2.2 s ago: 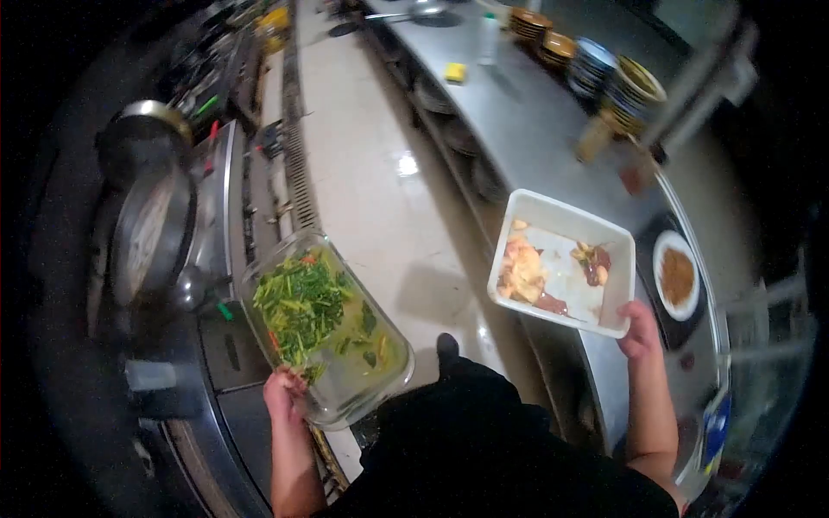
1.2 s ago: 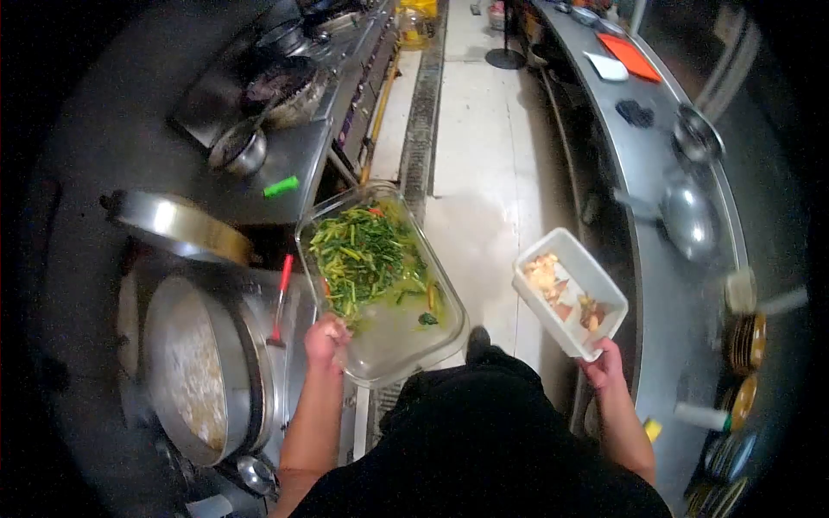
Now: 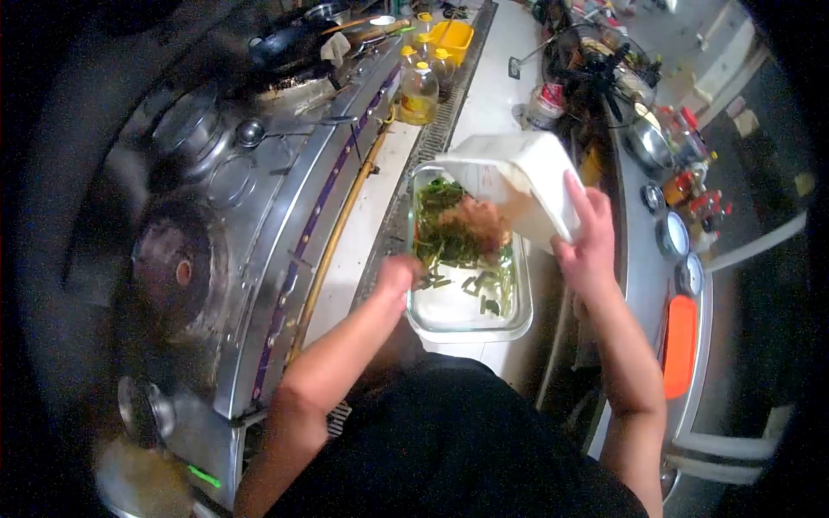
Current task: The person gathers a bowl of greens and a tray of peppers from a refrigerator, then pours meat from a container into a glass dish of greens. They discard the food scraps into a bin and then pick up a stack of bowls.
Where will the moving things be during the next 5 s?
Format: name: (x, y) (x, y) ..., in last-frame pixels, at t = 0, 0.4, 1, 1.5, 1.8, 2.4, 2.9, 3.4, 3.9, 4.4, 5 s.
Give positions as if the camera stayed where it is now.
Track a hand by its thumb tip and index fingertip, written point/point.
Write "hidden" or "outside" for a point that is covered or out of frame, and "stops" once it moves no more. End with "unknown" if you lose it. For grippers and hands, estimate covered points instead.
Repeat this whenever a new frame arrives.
rectangular glass dish: (469, 256) (475, 104) (473, 15) (465, 11) (452, 14) outside outside outside outside outside outside
white plastic container: (514, 186) outside outside outside outside outside outside outside outside outside outside
left hand: (417, 267)/(418, 267) (436, 108)/(435, 107) (451, 15)/(450, 14) (443, 10)/(444, 11) (433, 16)/(432, 16) outside outside outside outside outside outside
right hand: (568, 238)/(574, 179) (536, 49)/(527, 15) outside outside/(544, 7) outside/(539, 5) outside outside outside outside outside outside

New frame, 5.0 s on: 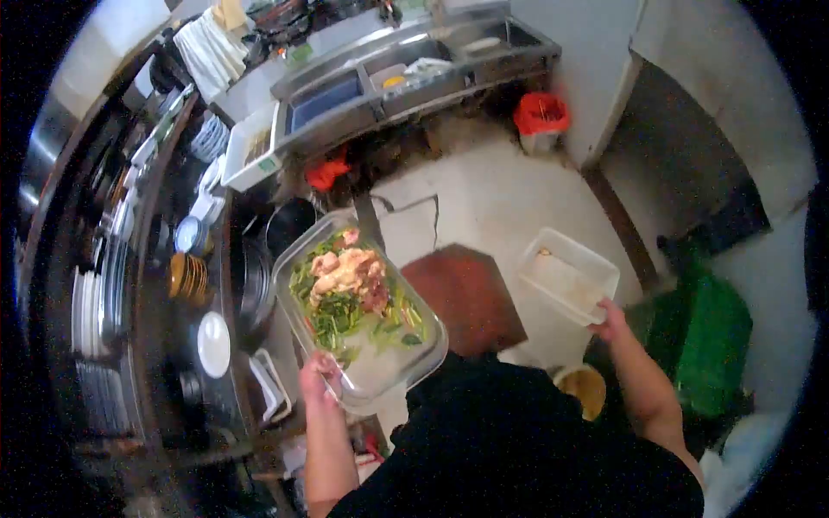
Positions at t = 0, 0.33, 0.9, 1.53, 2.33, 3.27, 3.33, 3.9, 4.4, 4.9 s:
rectangular glass dish: (360, 311) (362, 172) (391, 82) (437, 57) (465, 37) outside outside outside outside outside
white plastic container: (569, 276) (528, 167) (517, 55) outside stops
green trash bin lid: (715, 339) (715, 339) (715, 339) (715, 339) (715, 339) outside outside outside outside outside
left hand: (325, 367)/(320, 363) (329, 208)/(326, 206) (365, 95)/(364, 95) (411, 64)/(411, 63) (436, 37)/(440, 38) outside outside outside outside outside
right hand: (600, 302)/(592, 300) (547, 186)/(546, 193) (532, 61)/(527, 66) (475, 90)/(469, 93) (440, 47)/(438, 50) outside outside outside outside outside

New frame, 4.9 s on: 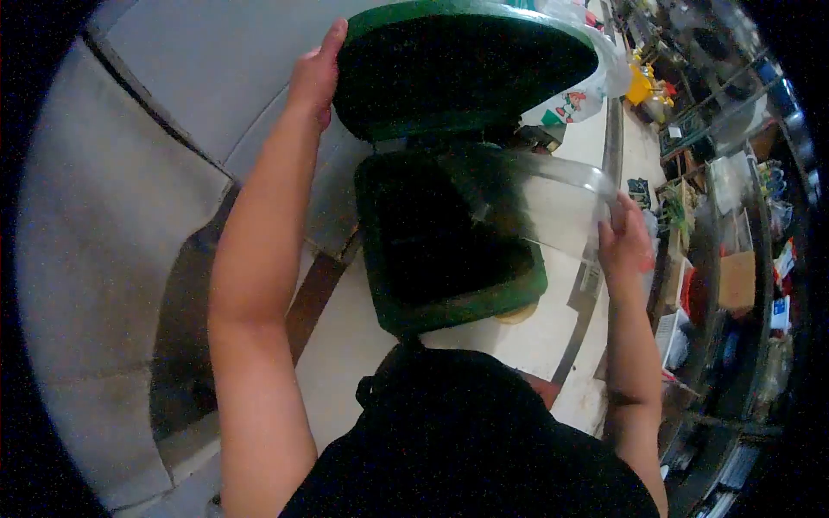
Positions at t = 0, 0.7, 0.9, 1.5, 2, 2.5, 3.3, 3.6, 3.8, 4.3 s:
rectangular glass dish: (538, 205) (638, 386) (625, 440) (560, 445) hidden outside hidden hidden hidden hidden
green trash bin lid: (466, 70) (563, 330) (564, 401) (524, 407) stops
left hand: (350, 21)/(359, 39) (478, 385)/(443, 361) (464, 468)/(445, 445) outside outside outside outside outside outside outside
right hand: (608, 217)/(617, 196) (670, 422)/(666, 412) (654, 473)/(649, 462) (516, 480)/(511, 477) unknown

